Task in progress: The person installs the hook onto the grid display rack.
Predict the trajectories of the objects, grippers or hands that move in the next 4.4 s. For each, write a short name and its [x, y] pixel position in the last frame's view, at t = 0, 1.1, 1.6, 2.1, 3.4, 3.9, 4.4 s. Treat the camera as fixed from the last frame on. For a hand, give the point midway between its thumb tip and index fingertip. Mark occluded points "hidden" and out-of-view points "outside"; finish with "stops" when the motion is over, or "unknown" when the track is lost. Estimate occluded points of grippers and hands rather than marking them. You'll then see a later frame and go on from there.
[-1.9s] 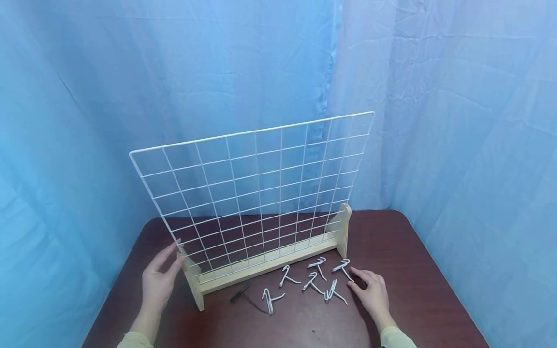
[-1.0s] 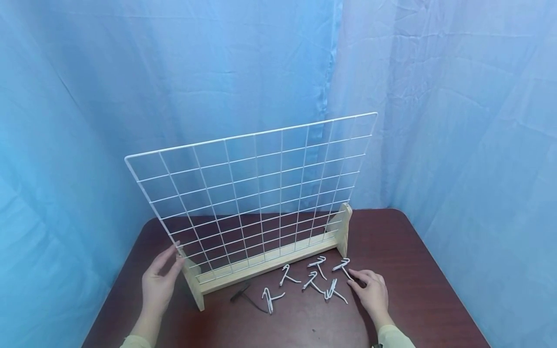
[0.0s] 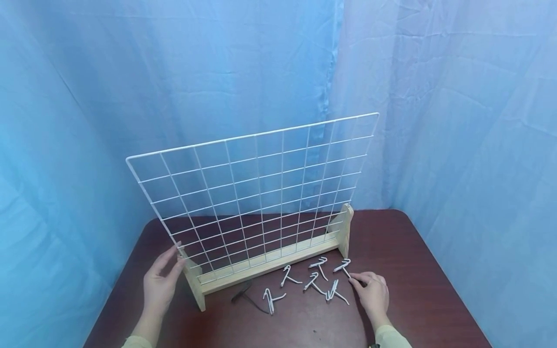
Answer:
white metal hook: [344, 267] [345, 267] [348, 262] [348, 249] [336, 217] [333, 203] [336, 194]
right hand: [355, 274] [358, 270] [360, 266] [362, 255] [352, 224] [349, 211] [352, 202]

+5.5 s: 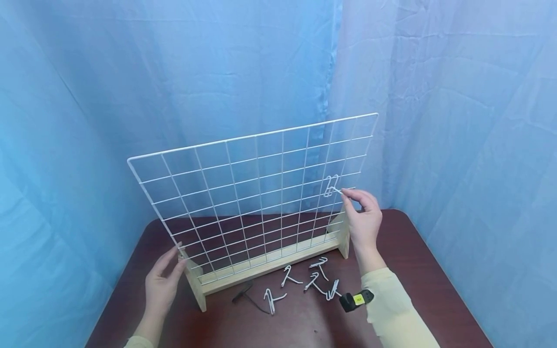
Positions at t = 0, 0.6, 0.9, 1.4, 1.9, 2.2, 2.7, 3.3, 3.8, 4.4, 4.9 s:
right hand: [348, 192] [349, 197] [349, 204] [351, 222] [350, 238] [351, 250] [354, 267] [351, 289] [346, 296] stops

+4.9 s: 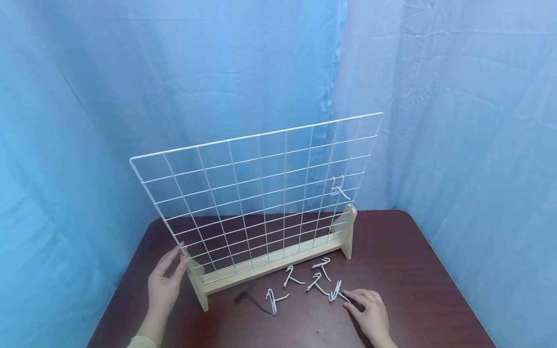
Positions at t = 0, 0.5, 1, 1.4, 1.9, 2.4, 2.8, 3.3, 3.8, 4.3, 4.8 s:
white metal hook: [338, 292] [337, 291] [337, 293] [335, 290] [339, 288] [337, 278] [332, 269] [328, 259] [326, 245] [321, 230] [317, 218]
right hand: [348, 296] [347, 295] [347, 294] [346, 289] [349, 286] [348, 277] [345, 268] [341, 259] [339, 246] [335, 233] [333, 221]

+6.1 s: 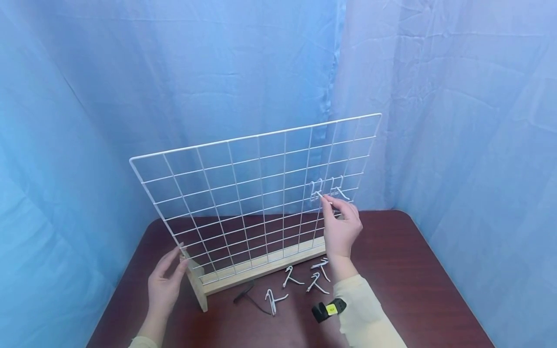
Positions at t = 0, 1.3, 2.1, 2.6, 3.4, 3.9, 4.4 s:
right hand: [329, 197] [324, 199] [329, 214] [329, 233] [336, 256] [338, 264] [333, 269]

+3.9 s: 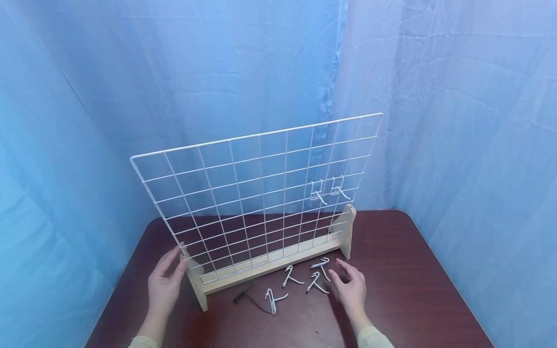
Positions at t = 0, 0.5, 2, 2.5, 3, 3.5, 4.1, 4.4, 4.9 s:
white metal hook: [321, 266] [321, 266] [321, 266] [321, 265] [320, 268] [323, 268] [323, 257] [322, 251] [319, 238]
right hand: [338, 264] [333, 268] [329, 273] [330, 273] [333, 272] [335, 270] [336, 259] [335, 253] [333, 243]

